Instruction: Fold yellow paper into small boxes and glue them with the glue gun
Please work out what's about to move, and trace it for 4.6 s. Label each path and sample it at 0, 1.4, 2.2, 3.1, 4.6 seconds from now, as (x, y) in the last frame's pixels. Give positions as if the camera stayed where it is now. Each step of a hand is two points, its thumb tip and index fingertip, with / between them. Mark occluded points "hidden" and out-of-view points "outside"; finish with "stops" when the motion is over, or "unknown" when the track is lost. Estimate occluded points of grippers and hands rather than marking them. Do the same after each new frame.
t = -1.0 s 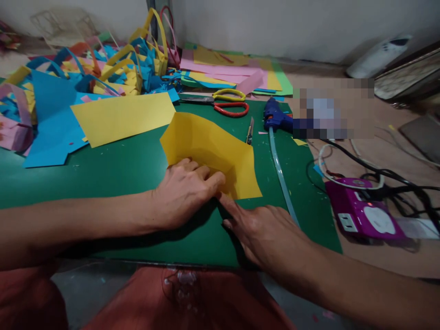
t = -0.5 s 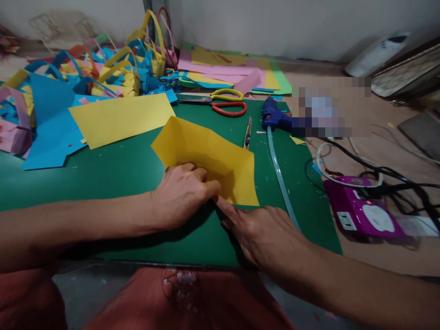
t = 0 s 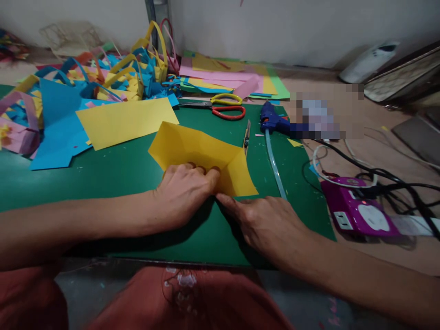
folded yellow paper box: (203, 159) (200, 160) (204, 156) (208, 172) (201, 165)
left hand: (202, 182)/(204, 182) (199, 180)/(205, 174) (213, 189)/(207, 189) (212, 227)/(206, 203) (222, 237)/(213, 200)
right hand: (241, 212)/(215, 195) (223, 213)/(210, 193) (224, 214)/(215, 204) (241, 213)/(225, 201) (251, 162)/(248, 173)

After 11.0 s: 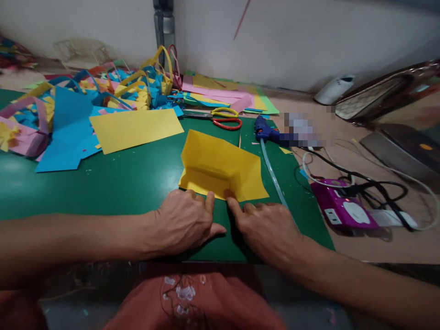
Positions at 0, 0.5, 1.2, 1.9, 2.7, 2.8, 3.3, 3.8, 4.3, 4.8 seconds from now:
folded yellow paper box: (221, 168) (220, 166) (214, 166) (220, 165) (219, 165) (220, 164) (223, 148) (233, 139) (235, 147) (245, 145)
left hand: (224, 229)/(208, 199) (216, 216)/(210, 193) (198, 217)/(185, 189) (194, 215)/(179, 194) (189, 210)/(180, 194) (189, 210)/(181, 193) (188, 200)/(190, 184) (206, 165)/(217, 163) (209, 171)/(221, 168) (213, 177)/(225, 170)
right hand: (242, 213)/(227, 197) (232, 213)/(215, 195) (231, 209)/(214, 193) (197, 196)/(192, 193) (201, 200)/(196, 196) (204, 202)/(202, 198) (218, 186)/(211, 190) (235, 178)/(226, 183) (234, 178)/(230, 184) (230, 184)/(215, 171)

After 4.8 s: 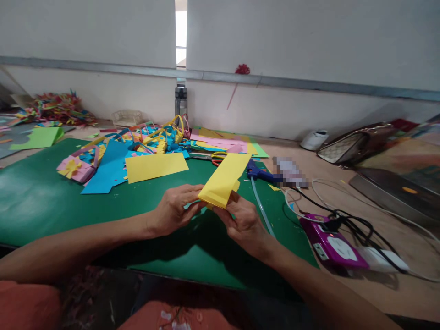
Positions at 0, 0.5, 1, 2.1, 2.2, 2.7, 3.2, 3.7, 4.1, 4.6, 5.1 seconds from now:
folded yellow paper box: (224, 181) (224, 178) (240, 177) (216, 195) (217, 193) (215, 195) (215, 198) (210, 197) (207, 197) stops
left hand: (203, 202)/(213, 198) (203, 204)/(211, 198) (215, 219)/(205, 183) (209, 251)/(206, 221) (209, 254)/(205, 221) (216, 263)/(208, 222) (222, 266)/(216, 225) (234, 279)/(216, 223) (235, 279)/(211, 231) (235, 272)/(213, 230) (235, 268)/(215, 227)
right hand: (215, 208)/(204, 197) (219, 204)/(207, 194) (219, 201)/(218, 204) (213, 223)/(211, 223) (215, 227)/(210, 224) (230, 235)/(218, 224) (234, 239)/(222, 228) (226, 234)/(220, 219) (222, 233)/(222, 222) stops

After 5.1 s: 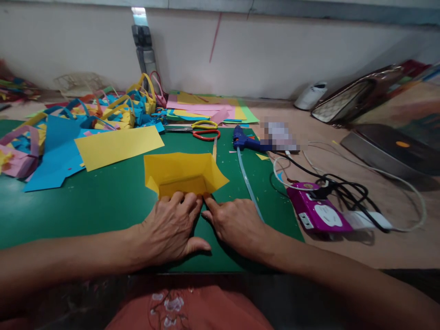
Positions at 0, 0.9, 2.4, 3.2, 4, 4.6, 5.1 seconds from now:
folded yellow paper box: (183, 174) (184, 176) (187, 181) (192, 177) (187, 174) (187, 169) (179, 169)
left hand: (215, 249)/(197, 206) (210, 233)/(191, 207) (184, 226)/(162, 212) (207, 243)/(189, 202) (203, 243)/(196, 208) (197, 215)/(188, 200) (204, 248)/(193, 206)
right hand: (204, 211)/(205, 200) (206, 212)/(207, 198) (205, 211)/(206, 196) (204, 211)/(205, 199) (207, 215)/(208, 209) (239, 145)/(245, 147) (192, 196)/(187, 200)

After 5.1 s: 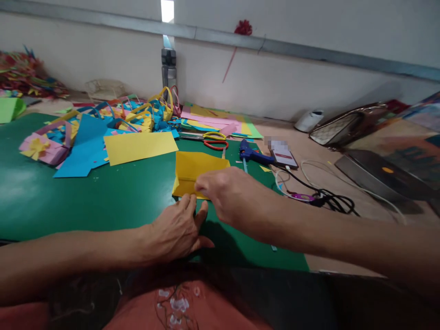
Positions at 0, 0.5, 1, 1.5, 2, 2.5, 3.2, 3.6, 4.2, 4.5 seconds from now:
folded yellow paper box: (196, 171) (200, 165) (199, 166) (203, 171) (203, 174) (202, 177) (205, 177) (205, 176) (202, 172) (201, 170)
blue hot glue gun: (252, 153) (252, 153) (252, 153) (252, 153) (252, 153) (250, 153) (278, 114) (284, 133) (220, 190) (208, 185)
left hand: (213, 243)/(202, 206) (213, 243)/(205, 201) (215, 241)/(198, 203) (209, 234)/(200, 201) (205, 234)/(198, 205) (206, 235)/(202, 206) (207, 235)/(201, 207) (207, 235)/(201, 206) (209, 239)/(198, 210) (210, 238)/(199, 214)
right hand: (210, 194)/(204, 197) (196, 189)/(192, 185) (194, 183)/(192, 181) (205, 197)/(203, 198) (207, 211)/(202, 208) (258, 157)/(260, 156) (278, 124)/(272, 121) (264, 159)/(273, 178) (218, 211)/(211, 192) (208, 201)/(203, 197)

